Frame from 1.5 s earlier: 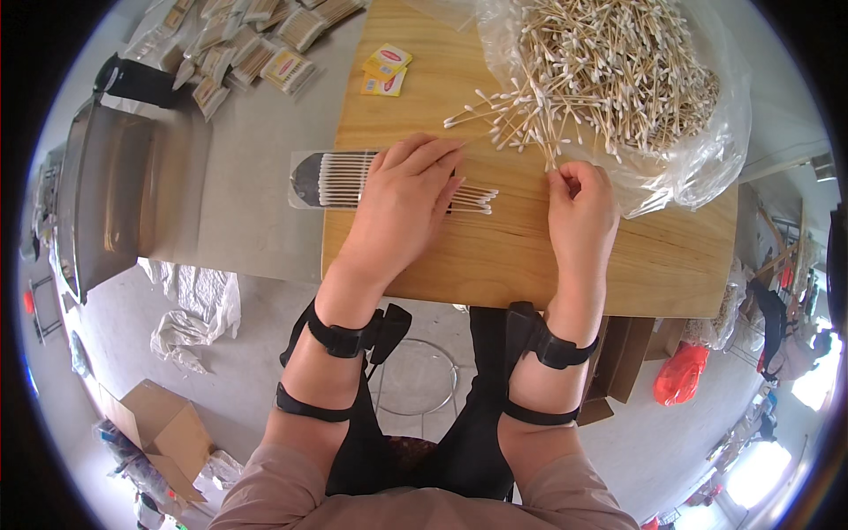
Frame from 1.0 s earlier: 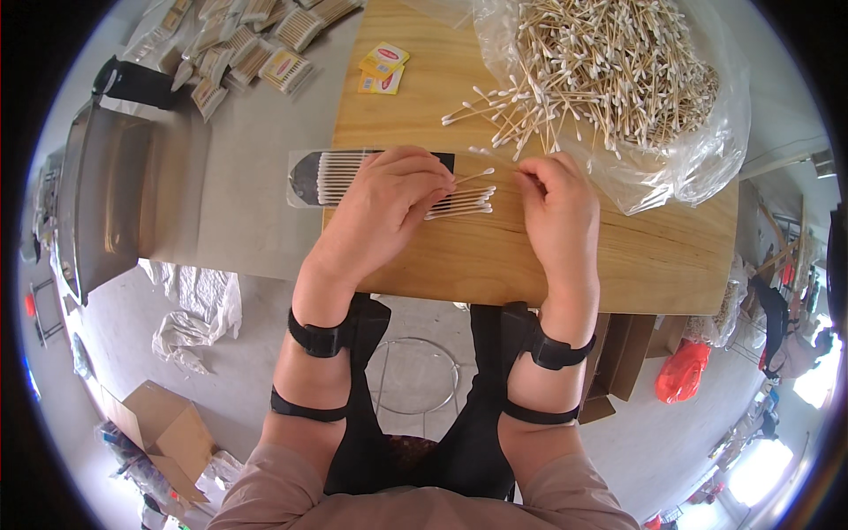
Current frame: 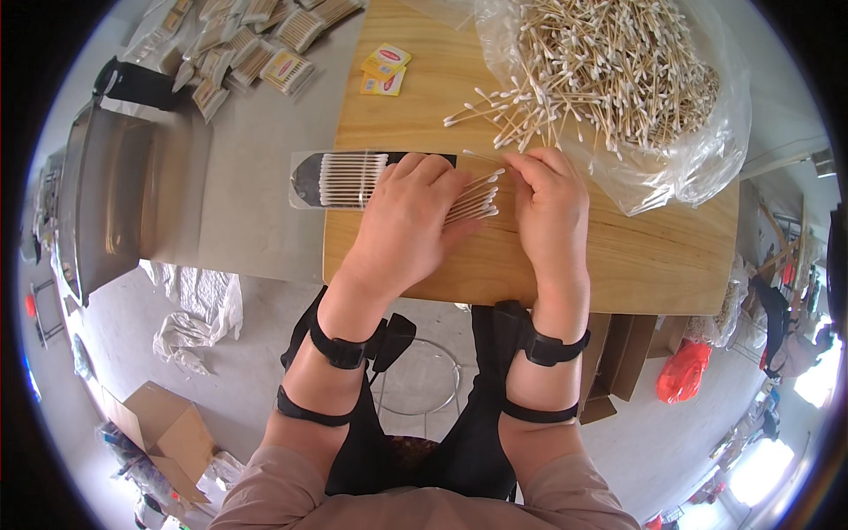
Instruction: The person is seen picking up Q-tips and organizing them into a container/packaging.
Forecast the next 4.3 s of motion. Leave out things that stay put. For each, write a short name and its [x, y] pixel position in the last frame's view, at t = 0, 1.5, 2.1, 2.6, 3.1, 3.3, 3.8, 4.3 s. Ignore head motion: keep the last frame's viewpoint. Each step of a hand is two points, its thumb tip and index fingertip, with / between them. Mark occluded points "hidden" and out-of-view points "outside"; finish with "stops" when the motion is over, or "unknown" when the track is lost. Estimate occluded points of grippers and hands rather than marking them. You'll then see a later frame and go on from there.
single cotton swab: [489, 156] [496, 166] [461, 169] [460, 176] [468, 179] [468, 179] [468, 179] hidden
single cotton swab: hidden hidden hidden hidden [549, 153] [569, 171] [532, 163] [472, 171]
left hand: [466, 219]/[468, 181] [416, 156]/[452, 132] [395, 154]/[442, 122] [398, 151]/[438, 119] [418, 163]/[454, 124] [410, 157]/[451, 123] [401, 156]/[449, 123] [400, 153]/[445, 120]
right hand: [521, 176]/[512, 160] [539, 182]/[542, 180] [497, 174]/[497, 172] [495, 183]/[496, 177] [561, 183]/[573, 185] [584, 190]/[593, 192] [558, 174]/[557, 165] [510, 159]/[498, 153]

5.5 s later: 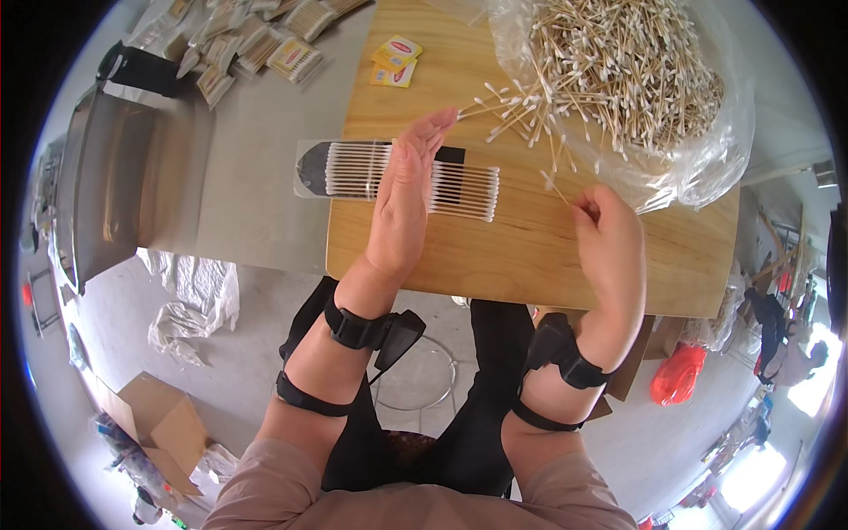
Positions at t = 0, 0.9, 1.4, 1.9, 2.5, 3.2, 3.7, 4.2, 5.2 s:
single cotton swab: [559, 192] [471, 161] hidden hidden hidden hidden hidden hidden hidden
left hand: [398, 138]/[449, 112] [397, 139]/[447, 112] [401, 141]/[452, 114] [403, 146]/[447, 109] [432, 155]/[482, 125] [433, 153]/[483, 124] [432, 151]/[482, 125] [433, 150]/[483, 124] [424, 144]/[476, 121]
right hand: [579, 213]/[584, 210] [513, 159]/[506, 145] [519, 152]/[497, 131] [551, 153]/[510, 131] [514, 203]/[510, 223] [516, 197]/[507, 213] [516, 193]/[507, 204] [519, 185]/[512, 198] [480, 207]/[496, 157]

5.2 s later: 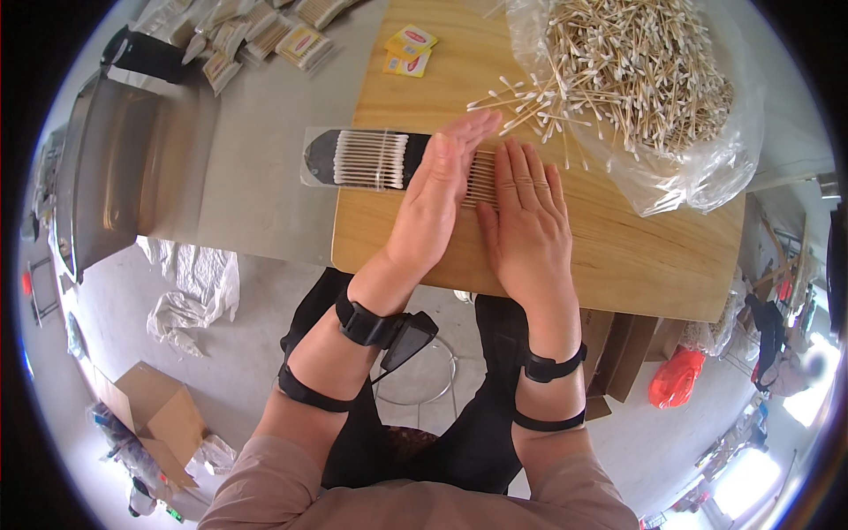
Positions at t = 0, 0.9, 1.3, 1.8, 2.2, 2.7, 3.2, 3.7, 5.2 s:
yellow label card: [413, 40] [413, 40] [413, 40] [412, 45] [409, 40] [414, 42] [413, 52] [413, 55] [403, 161]
left hand: [437, 135]/[489, 115] [510, 208]/[486, 141] [463, 157]/[458, 114] [412, 55]/[372, 48] [403, 54]/[373, 48] [396, 45]/[384, 47] [394, 49]/[380, 50] [399, 62]/[389, 59] [276, 111]/[341, 81]
right hand: [489, 202]/[507, 152] [498, 197]/[504, 150] [487, 197]/[507, 150] [553, 154]/[563, 128] [577, 159]/[579, 136] [577, 158]/[578, 140] [569, 160]/[568, 139] [558, 157]/[559, 138] [433, 165]/[429, 159]

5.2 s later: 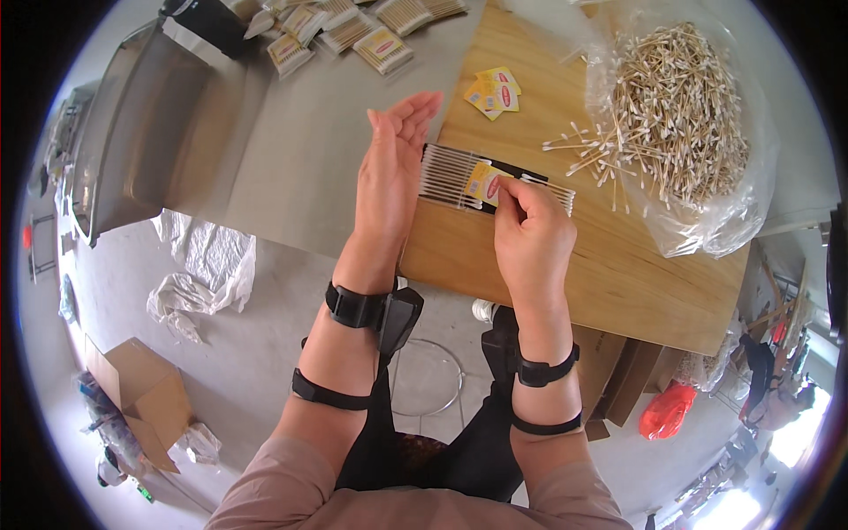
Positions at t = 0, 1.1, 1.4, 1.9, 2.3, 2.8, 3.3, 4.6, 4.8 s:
row of cotton swabs: [550, 197] [550, 197] [550, 197] [550, 197] [538, 205] [540, 201] [528, 197] [496, 187] [501, 189]
yellow label card: [488, 184] [465, 178] [455, 177] [450, 176] [458, 176] stops
left hand: [370, 109]/[430, 95] [364, 108]/[428, 96] [362, 109]/[428, 97] [365, 107]/[432, 97] [372, 106]/[434, 94] [479, 162]/[464, 113] [472, 166]/[456, 117] [464, 159]/[455, 118] [412, 126]/[445, 107]
right hand: [505, 191]/[502, 185] [484, 191]/[481, 181] [479, 188]/[476, 177] [472, 182]/[475, 177] [541, 201]/[558, 171] [535, 220]/[562, 175] [529, 216]/[550, 173] [492, 202]/[509, 158] [520, 190]/[533, 153]

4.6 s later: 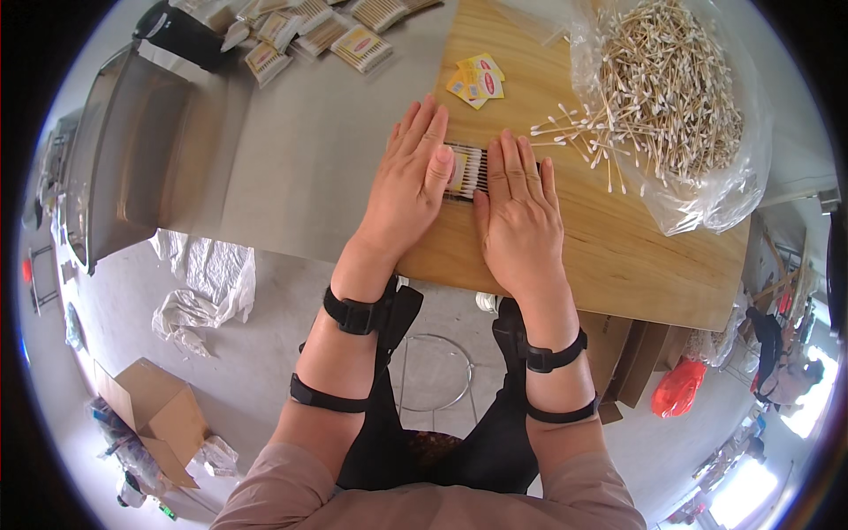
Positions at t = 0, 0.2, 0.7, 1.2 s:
left hand: [452, 151]/[440, 110] [395, 122]/[428, 100] [332, 116]/[406, 91] [330, 116]/[406, 89]
right hand: [485, 192]/[498, 146] [512, 178]/[523, 139] [547, 162]/[524, 130] [542, 160]/[510, 124]

